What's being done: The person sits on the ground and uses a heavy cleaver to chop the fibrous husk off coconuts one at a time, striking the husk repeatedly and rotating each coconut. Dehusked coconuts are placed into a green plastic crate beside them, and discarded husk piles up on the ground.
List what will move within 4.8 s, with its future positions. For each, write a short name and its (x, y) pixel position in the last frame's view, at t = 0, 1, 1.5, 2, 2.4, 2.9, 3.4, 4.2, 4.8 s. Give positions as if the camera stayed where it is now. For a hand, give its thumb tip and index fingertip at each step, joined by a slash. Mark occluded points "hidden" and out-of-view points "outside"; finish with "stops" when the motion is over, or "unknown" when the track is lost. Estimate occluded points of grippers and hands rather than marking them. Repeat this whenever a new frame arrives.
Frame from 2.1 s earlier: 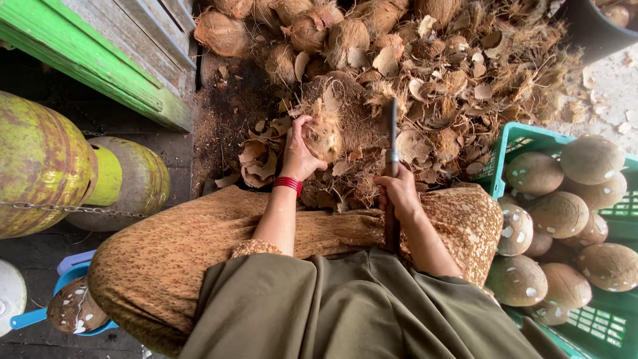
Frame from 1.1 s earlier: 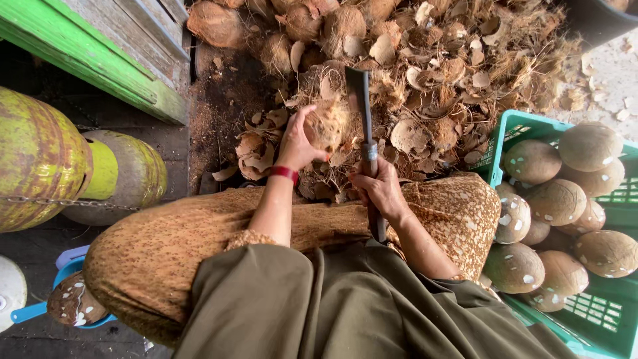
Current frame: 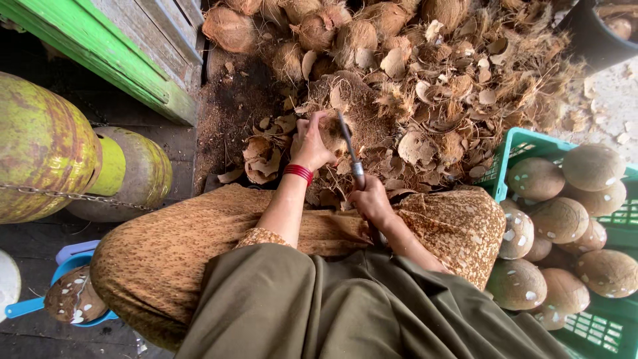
cleaver with wooden handle: (357, 168) (382, 153) (372, 154) (378, 155) (350, 167) (363, 167) (360, 171) (365, 166) (353, 162)
left hand: (336, 164)/(326, 117) (348, 170)/(330, 120) (335, 158)/(324, 119) (338, 160)/(329, 117) (337, 160)/(320, 120) (338, 160)/(325, 123) (339, 160)/(322, 123) (350, 153)/(333, 114) (336, 156)/(318, 122)
right hand: (349, 195)/(354, 192) (364, 182)/(372, 183) (361, 189)/(365, 185) (358, 188)/(367, 192) (343, 193)/(348, 186) (347, 195)/(353, 190) (351, 198)/(353, 195) (350, 192)/(353, 187) (344, 187)/(349, 184)

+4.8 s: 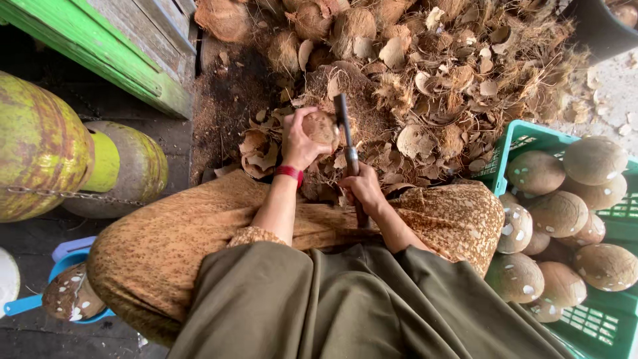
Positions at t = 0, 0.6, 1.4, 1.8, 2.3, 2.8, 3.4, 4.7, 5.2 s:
brown coconut: (319, 131) (337, 127) (333, 128) (333, 127) (332, 128) stops
cleaver with wooden handle: (351, 156) (362, 156) (360, 162) (359, 155) (386, 135) (356, 150) (377, 163) (361, 159) (362, 164)
left hand: (334, 150)/(315, 114) (347, 152)/(331, 110) (344, 151)/(331, 107) (345, 148)/(326, 108) (338, 154)/(325, 110) (337, 146)/(320, 105) (344, 158)/(329, 116) (343, 152)/(328, 107) (342, 154)/(323, 112)
right hand: (342, 182)/(347, 178) (353, 171)/(357, 176) (356, 187)/(359, 180) (357, 177)/(355, 171) (361, 164)/(372, 172) (349, 180)/(355, 174) (365, 187)/(368, 185) (348, 185)/(354, 182) (356, 189)/(357, 189)

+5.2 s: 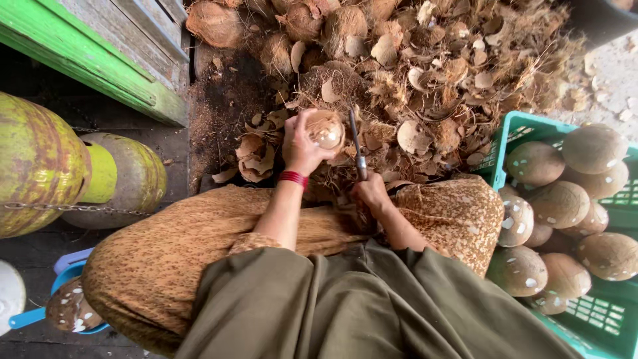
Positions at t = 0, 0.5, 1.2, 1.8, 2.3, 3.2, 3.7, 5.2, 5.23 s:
cleaver with wooden handle: (360, 163) (371, 145) (363, 161) (348, 159) (368, 143) (367, 158) (357, 163) stops
left hand: (339, 153)/(317, 113) (339, 156)/(320, 113) (338, 159)/(317, 115) (330, 158)/(314, 115) (330, 158)/(318, 112) (338, 161)/(306, 116) (330, 154)/(322, 116) (337, 156)/(308, 121) (337, 156)/(306, 120)
right hand: (355, 188)/(356, 188) (356, 164)/(365, 170) (350, 188)/(355, 185) (350, 185)/(346, 180) (351, 166)/(362, 170) (357, 184)/(358, 178) (345, 192)/(352, 188) stops

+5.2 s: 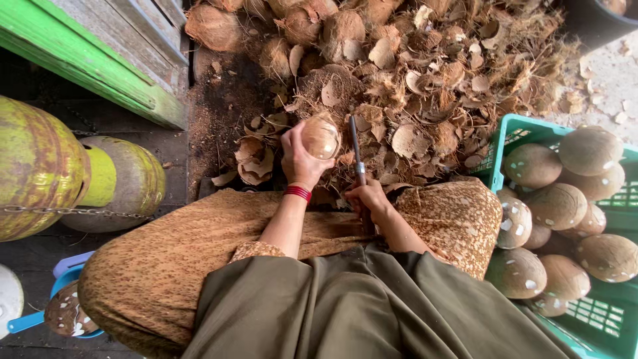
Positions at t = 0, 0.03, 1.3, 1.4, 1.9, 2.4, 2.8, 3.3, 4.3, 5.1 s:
brown coconut: (320, 137) (319, 137) (333, 147) (333, 147) (329, 146) (329, 137) (320, 128) (333, 139) (327, 124) (325, 118)
cleaver with wooden handle: (360, 169) (360, 168) (387, 145) (399, 145) (373, 160) (360, 169) (348, 161) (384, 153) (360, 169) (352, 147)
left hand: (337, 159)/(307, 125) (337, 159)/(305, 124) (342, 174)/(324, 126) (342, 173)/(325, 127) (337, 164)/(321, 126) (344, 158)/(321, 122) (331, 151)/(306, 109) (328, 162)/(329, 118) (341, 153)/(316, 103) (331, 144)/(325, 98)
right hand: (349, 194)/(355, 191) (349, 192)/(355, 189) (366, 179)/(375, 184) (362, 184)/(371, 188) (359, 189)/(362, 182) (347, 193)/(354, 190) (337, 184)/(344, 182) (361, 173)/(360, 173) (351, 194)/(360, 190) (344, 165)/(347, 163)

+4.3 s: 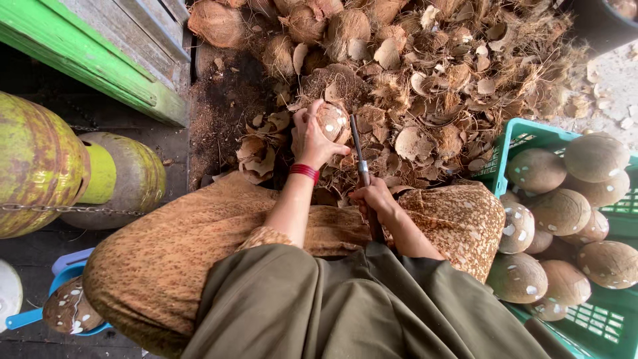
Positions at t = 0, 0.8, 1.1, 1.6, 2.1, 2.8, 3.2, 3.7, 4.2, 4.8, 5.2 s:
brown coconut: (330, 124) (328, 117) (322, 127) (324, 128) (312, 137) (320, 140) (317, 136) (311, 137) (316, 136) (317, 133) (310, 146)
cleaver with wooden handle: (363, 170) (355, 147) (353, 155) (352, 163) (362, 153) (357, 168) (359, 163) (354, 163) (350, 163) (353, 164) (346, 172)
left hand: (343, 152)/(320, 102) (333, 143)/(328, 97) (331, 151)/(323, 102) (328, 155)/(317, 107) (324, 159)/(300, 115) (332, 160)/(307, 122) (327, 163)/(304, 117) (322, 162)/(296, 116) (330, 159)/(300, 115) (336, 154)/(309, 112) (327, 167)/(300, 119)
right hand: (353, 194)/(362, 190) (346, 165)/(349, 163) (340, 179)/(346, 172) (349, 184)/(352, 179) (352, 183)/(358, 180) (353, 196)/(351, 186) (352, 189)/(359, 186) (346, 189)/(352, 188) (343, 187)/(349, 186) (344, 192)/(352, 189) (339, 199)/(347, 196)

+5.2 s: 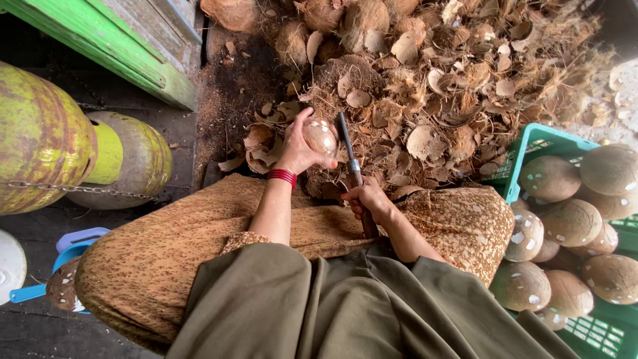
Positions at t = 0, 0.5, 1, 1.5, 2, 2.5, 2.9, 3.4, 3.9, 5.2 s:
brown coconut: (319, 139) (320, 130) (326, 122) (325, 123) (322, 121) (319, 117) (329, 133) (326, 126) (337, 123) (328, 110)
cleaver with wooden handle: (354, 168) (360, 161) (361, 153) (371, 138) (357, 145) (352, 152) (380, 137) (368, 161) (365, 157) (380, 158)
left hand: (335, 162)/(310, 111) (334, 142)/(319, 110) (339, 134)/(322, 98) (335, 142)/(322, 101) (336, 139)/(320, 96) (337, 134)/(317, 90) (334, 164)/(334, 116) (337, 153)/(327, 105) (331, 152)/(344, 104) (331, 108)/(299, 102)
right hand: (345, 194)/(353, 193) (351, 190)/(354, 187) (353, 181)/(360, 178) (355, 169)/(364, 170) (349, 177)/(355, 170) (341, 178)/(345, 175) (367, 175)/(373, 170) (355, 185)/(363, 180) (346, 180)/(353, 175) (368, 181)/(374, 176)

